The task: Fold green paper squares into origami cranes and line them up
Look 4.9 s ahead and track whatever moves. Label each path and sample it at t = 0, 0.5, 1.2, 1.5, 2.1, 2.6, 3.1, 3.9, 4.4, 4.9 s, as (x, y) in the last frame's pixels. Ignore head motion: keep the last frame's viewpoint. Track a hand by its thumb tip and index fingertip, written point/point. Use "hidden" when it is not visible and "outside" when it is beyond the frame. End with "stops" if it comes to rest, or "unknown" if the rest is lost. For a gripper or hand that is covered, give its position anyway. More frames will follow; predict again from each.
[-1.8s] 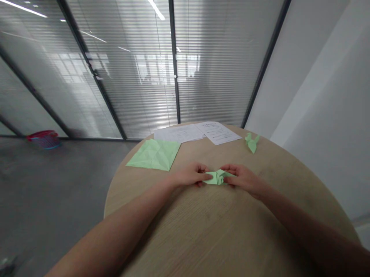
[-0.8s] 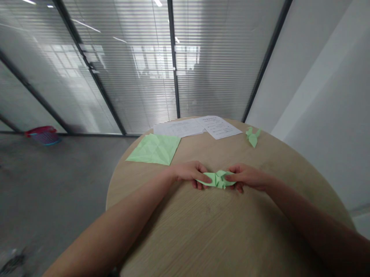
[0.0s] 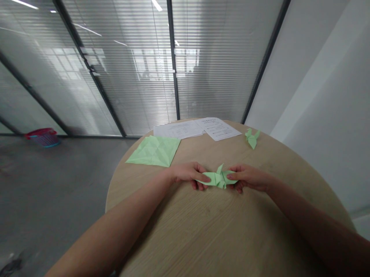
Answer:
green origami crane: (221, 178) (219, 158) (212, 166) (213, 170) (217, 170) (223, 161) (274, 146) (268, 141) stops
left hand: (213, 183)/(208, 187) (203, 155)/(203, 151) (211, 162)/(208, 164) (213, 166)/(209, 169) (212, 164)/(212, 163) (206, 163)/(208, 163) (210, 173)/(213, 169) (209, 172)/(213, 169) (207, 171)/(211, 169) (206, 171)/(206, 170)
right hand: (225, 178)/(225, 182) (225, 161)/(220, 162) (220, 165)/(220, 161) (216, 169)/(219, 172) (220, 166)/(222, 169) (227, 157)/(227, 160) (281, 145)/(279, 145) (278, 143)/(278, 139) (274, 150)/(271, 150) (255, 166)/(254, 167)

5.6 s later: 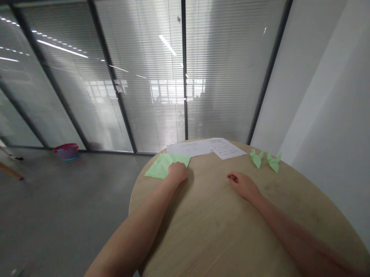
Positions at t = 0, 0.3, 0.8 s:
left hand: (185, 171)/(182, 171) (183, 169)/(181, 169) (204, 174)/(203, 177)

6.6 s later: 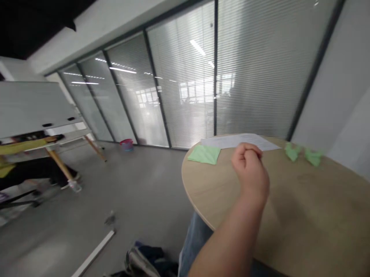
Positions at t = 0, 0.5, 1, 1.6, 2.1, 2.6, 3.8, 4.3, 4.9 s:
green paper sheet: (205, 154) (205, 154) (205, 154) (201, 155) (214, 143) (246, 159) (248, 159) (246, 159) (245, 157)
left hand: (256, 156)/(275, 158) (285, 186)/(278, 185) (205, 147)/(204, 147) (197, 153)/(192, 149) (209, 142)/(209, 143) (232, 150)/(231, 153) (233, 152)/(235, 156) (234, 155)/(234, 159) (233, 153)/(229, 148)

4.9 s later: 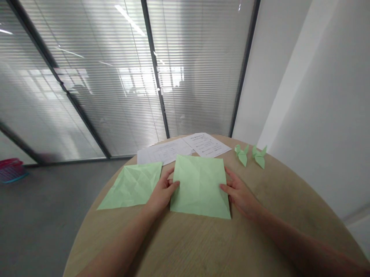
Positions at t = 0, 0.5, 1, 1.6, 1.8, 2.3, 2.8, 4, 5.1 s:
green paper sheet: (200, 185) (201, 176) (200, 176) (201, 185) (202, 186) (206, 201) (205, 200) (201, 191) (204, 196)
left hand: (183, 181)/(178, 168) (178, 179)/(179, 173) (173, 178)/(176, 177) (173, 177)/(176, 179) (176, 176)/(177, 179) (190, 195)/(196, 191) (200, 206)/(196, 187) (193, 194)/(187, 179) (190, 190)/(189, 181)
right hand: (219, 184)/(220, 168) (224, 180)/(221, 172) (226, 180)/(222, 177) (228, 180)/(225, 180) (229, 177)/(227, 178) (217, 192)/(210, 182) (210, 208)/(207, 188) (209, 191)/(213, 176) (216, 185)/(217, 178)

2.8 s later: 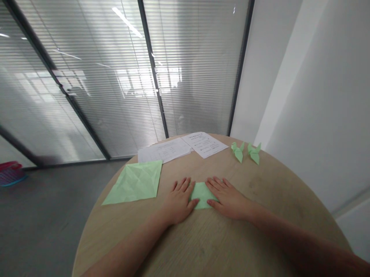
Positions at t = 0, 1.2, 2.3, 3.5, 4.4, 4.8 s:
green paper sheet: (203, 195) (199, 186) (202, 192) (202, 187) stops
left hand: (198, 199)/(195, 183) (192, 188)/(186, 176) (189, 185)/(188, 178) (185, 185)/(187, 177) stops
right hand: (208, 201)/(205, 183) (207, 186)/(211, 173) (214, 181)/(215, 174) (215, 181)/(213, 175) (217, 183)/(216, 177) (218, 184)/(217, 180)

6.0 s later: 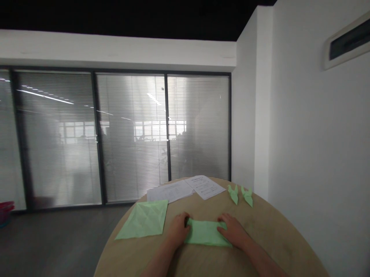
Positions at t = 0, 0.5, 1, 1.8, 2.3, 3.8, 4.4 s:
green paper sheet: (206, 232) (204, 229) (203, 224) (204, 231) (201, 251) (198, 256) (193, 245)
left hand: (186, 227)/(189, 220) (184, 220)/(188, 212) (183, 215)/(184, 210) (195, 219)/(195, 217) (203, 227)/(198, 238) (205, 232)/(197, 240) (199, 225)/(191, 233)
right hand: (220, 228)/(218, 223) (219, 225)/(217, 221) (216, 220)/(218, 218) (217, 228)/(214, 221) (221, 233)/(214, 233) (211, 234)/(210, 230) (214, 223)/(216, 225)

